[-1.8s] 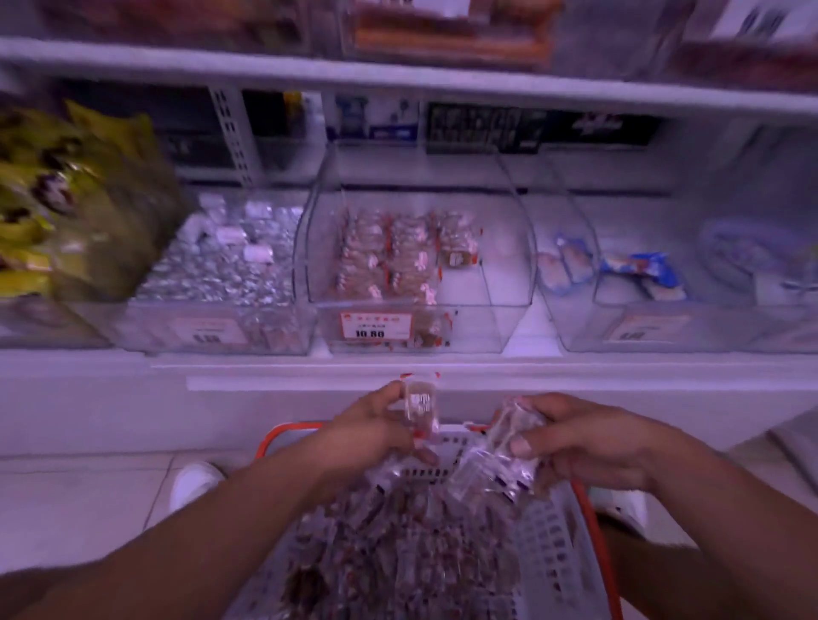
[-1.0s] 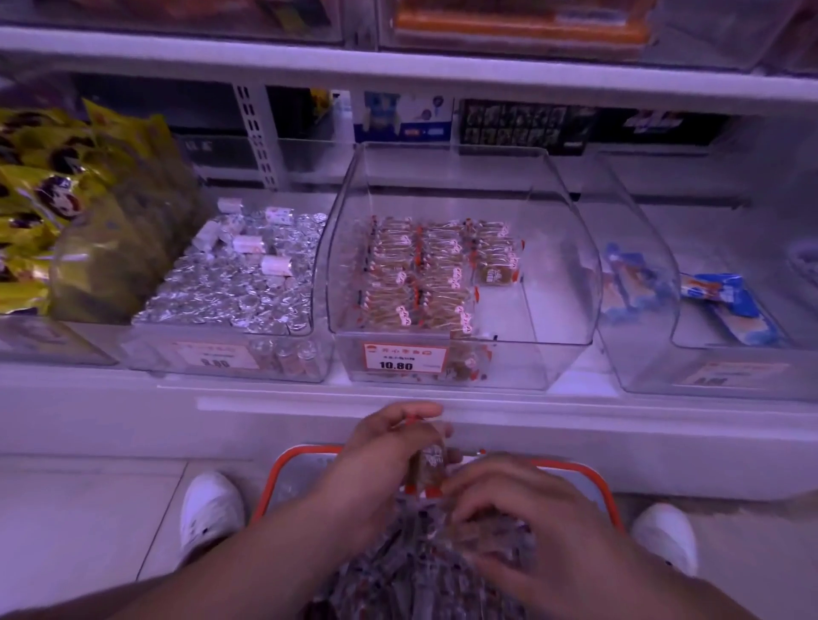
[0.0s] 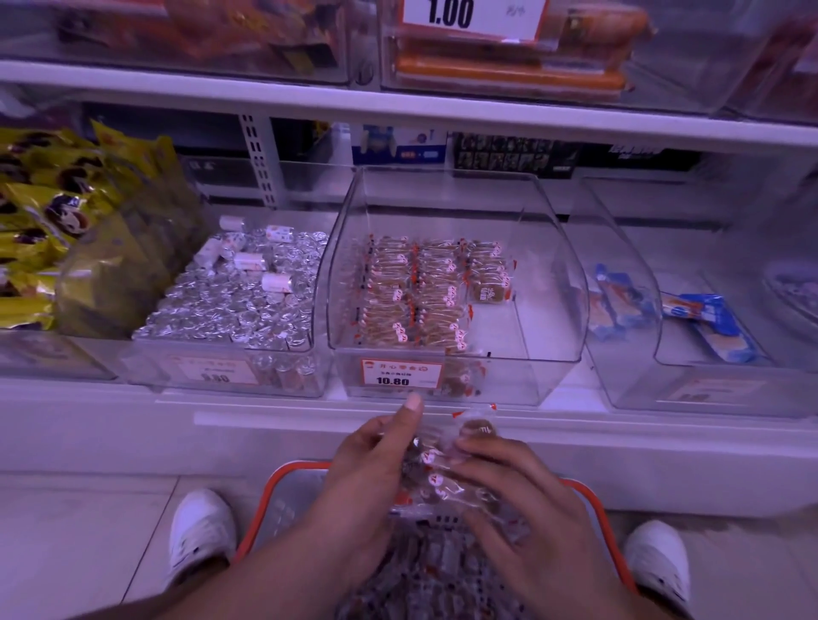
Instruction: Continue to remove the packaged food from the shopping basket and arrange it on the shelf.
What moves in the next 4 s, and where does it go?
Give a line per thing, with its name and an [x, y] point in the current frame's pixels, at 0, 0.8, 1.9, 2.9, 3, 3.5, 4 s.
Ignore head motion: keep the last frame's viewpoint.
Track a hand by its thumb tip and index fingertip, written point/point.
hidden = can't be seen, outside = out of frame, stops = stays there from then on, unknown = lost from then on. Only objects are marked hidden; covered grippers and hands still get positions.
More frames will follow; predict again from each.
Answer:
bunch of clear-wrapped brown snacks: [445, 470] [459, 507] [439, 463] [425, 457] [443, 462] [453, 472] [443, 475]
left hand: [425, 399]/[435, 439] [474, 455]/[488, 471] [431, 411]/[426, 405] [448, 426]/[431, 389] [462, 425]/[453, 401] [483, 435]/[468, 396] [480, 439]/[440, 408]
right hand: [461, 491]/[450, 457] [476, 514]/[460, 461] [433, 508]/[451, 401] [529, 398]/[519, 385] [506, 396]/[496, 398] [471, 443]/[464, 404] [462, 473]/[409, 450]

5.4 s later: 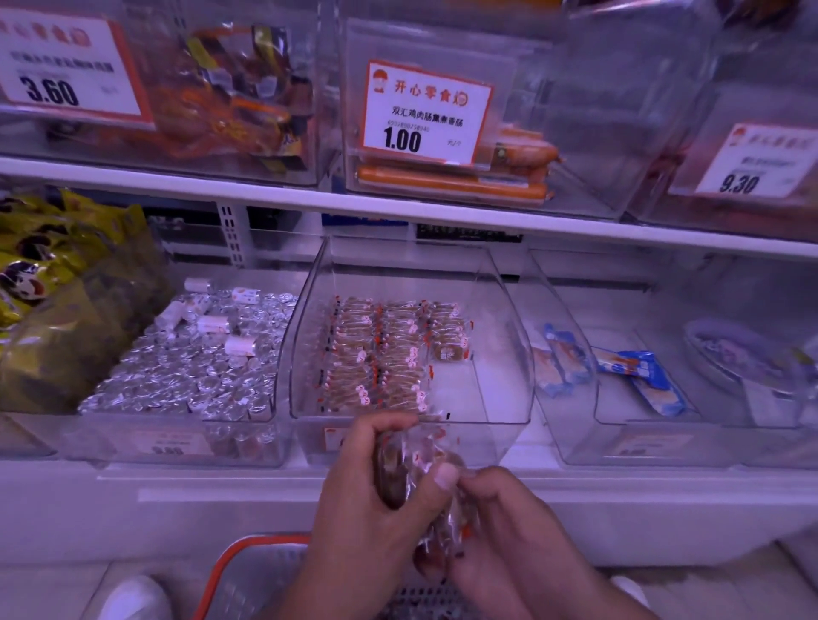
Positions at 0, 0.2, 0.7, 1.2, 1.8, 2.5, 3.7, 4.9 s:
bunch of clear-wrapped brown snacks: [428, 486] [467, 468] [390, 329] [393, 359] [400, 358] [457, 367] [457, 375] [452, 374]
left hand: [456, 478]/[426, 424] [480, 451]/[457, 386] [382, 359]/[374, 283] [392, 392]/[383, 318] [389, 395]/[404, 342] [455, 398]/[463, 357] [465, 398]/[463, 334] [480, 390]/[437, 409]
right hand: [443, 500]/[386, 466] [474, 477]/[430, 445] [388, 363]/[363, 313] [387, 391]/[391, 310] [421, 360]/[416, 287] [509, 384]/[515, 334] [501, 397]/[521, 327] [511, 422]/[522, 363]

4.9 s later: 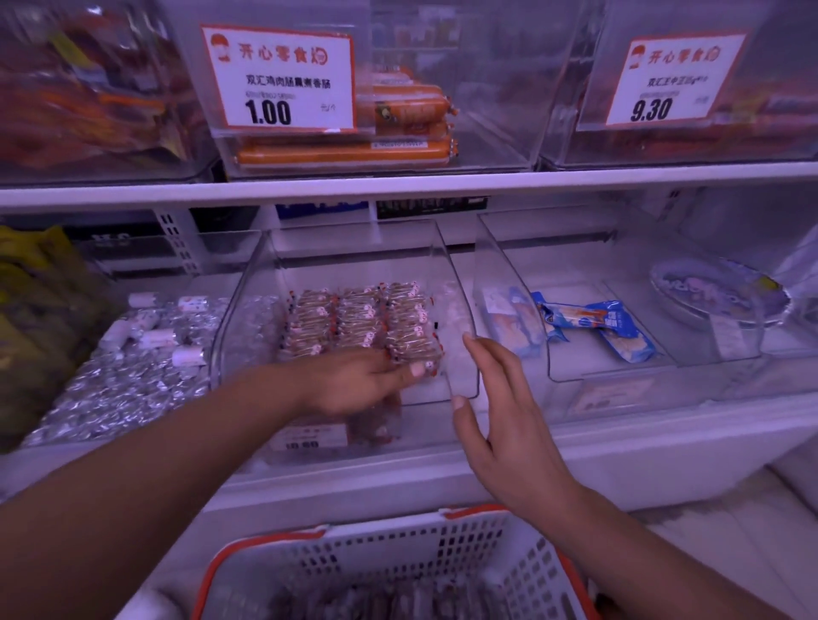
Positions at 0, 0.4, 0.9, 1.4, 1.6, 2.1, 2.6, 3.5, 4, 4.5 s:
bunch of clear-wrapped brown snacks: hidden hidden hidden hidden hidden outside [418, 593] [416, 540] [396, 547] [402, 524]
left hand: [426, 366]/[395, 390] [412, 400]/[406, 417] [421, 585]/[434, 571] outside/[406, 591] [412, 610]/[405, 586] outside/[410, 615] [401, 612]/[406, 599] [391, 565]/[418, 505] [372, 501]/[370, 479] [421, 548]/[393, 467]
right hand: [461, 394]/[466, 332] [499, 481]/[492, 427] outside/[491, 594] outside/[461, 592] [457, 606]/[462, 583] outside/[443, 583] [438, 599]/[437, 573] [417, 525]/[399, 528] [396, 524]/[374, 513] [394, 516]/[382, 507]

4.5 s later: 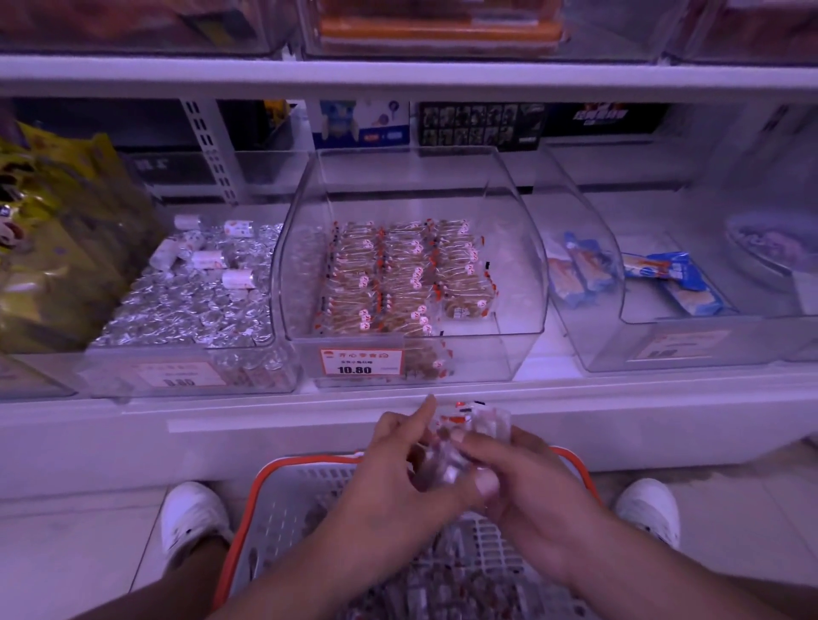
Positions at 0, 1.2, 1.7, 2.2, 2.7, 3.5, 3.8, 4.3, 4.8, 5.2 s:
bunch of clear-wrapped brown snacks: [460, 447] [436, 457] [420, 445] [407, 444] [410, 435] [425, 445] [424, 447] [411, 423] [439, 388] [479, 273]
left hand: [487, 468]/[449, 395] [450, 427]/[468, 430] [414, 418]/[423, 413] [419, 423]/[410, 400] [418, 409]/[427, 394] [442, 427]/[421, 360] [442, 439]/[445, 400] [455, 433]/[424, 357] [446, 424]/[423, 352] [483, 309]/[498, 249]
right hand: [451, 440]/[437, 431] [426, 453]/[417, 427] [434, 460]/[427, 396] [428, 450]/[420, 395] [444, 437]/[420, 394] [435, 429]/[398, 430] [438, 434]/[395, 432] [426, 435]/[371, 430] [434, 417]/[453, 296] [537, 298]/[592, 188]

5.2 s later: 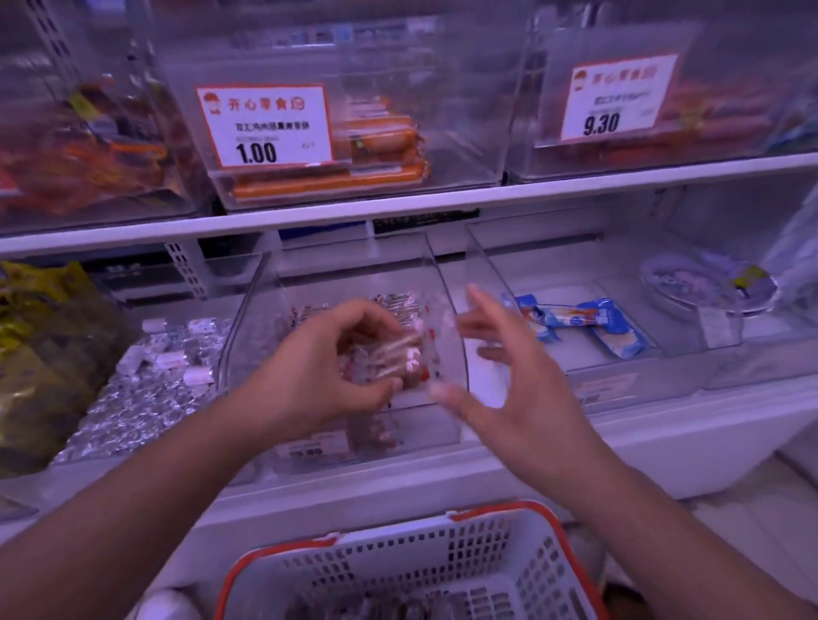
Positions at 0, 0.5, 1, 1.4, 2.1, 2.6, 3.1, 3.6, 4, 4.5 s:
bunch of clear-wrapped brown snacks: [392, 358] [420, 381] [421, 379] [419, 378] [422, 389] stops
bunch of clear-wrapped brown snacks: hidden hidden hidden hidden hidden outside outside [417, 560] [399, 529] [378, 512]
left hand: [399, 389]/[401, 338] [421, 397]/[439, 351] [420, 398]/[427, 344] [415, 397]/[427, 340] outside outside outside [401, 567]/[406, 531] [370, 490]/[391, 495] [369, 493]/[359, 481]
right hand: [431, 379]/[464, 283] [477, 376]/[473, 331] [468, 385]/[465, 342] [488, 421]/[478, 370] outside outside outside [449, 552]/[430, 506] [391, 519]/[392, 498] [380, 517]/[366, 496]

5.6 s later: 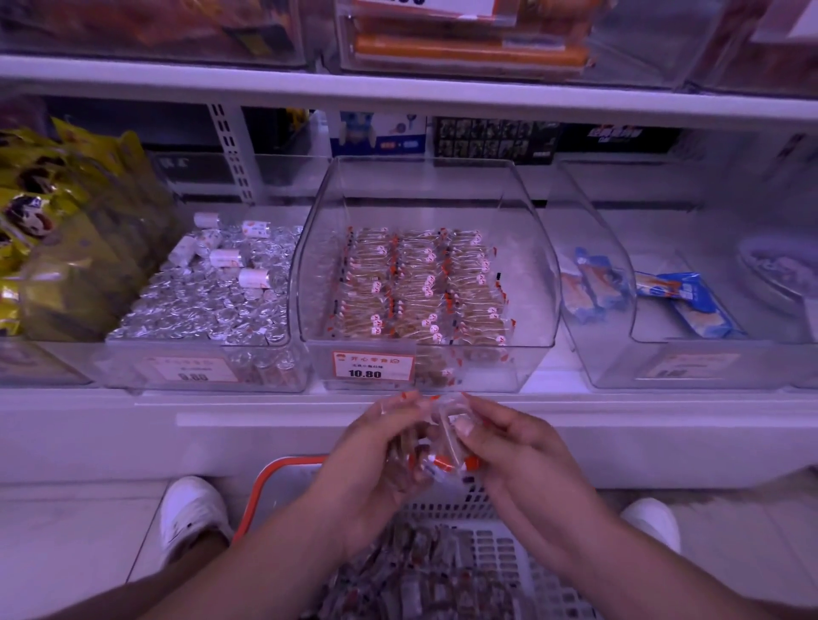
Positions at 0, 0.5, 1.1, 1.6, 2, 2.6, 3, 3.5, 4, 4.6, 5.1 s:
bunch of clear-wrapped brown snacks: [438, 438] [444, 445] [449, 443] [464, 390] [501, 316] [472, 320] [469, 326] hidden hidden hidden hidden
small clear snack packet with red corner: hidden hidden hidden [427, 388] [375, 340] [314, 308] [323, 309] [353, 304] [381, 219] [365, 221] [326, 257]
left hand: [432, 401]/[438, 399] [454, 436]/[463, 407] [478, 434]/[457, 383] [440, 404]/[448, 386] [389, 348]/[383, 312] [328, 315]/[316, 295] [335, 316]/[322, 300] [352, 312]/[333, 294] [301, 296]/[283, 256] [306, 313]/[294, 264] [335, 427]/[353, 421]
right hand: [456, 430]/[444, 396] [453, 422]/[451, 395] [456, 424]/[406, 425] [476, 383]/[445, 381] [494, 329]/[492, 286] [479, 338]/[481, 335] [489, 328]/[495, 326] [437, 287]/[420, 277] [401, 218]/[394, 210] [378, 219]/[380, 214] [426, 311]/[410, 305]

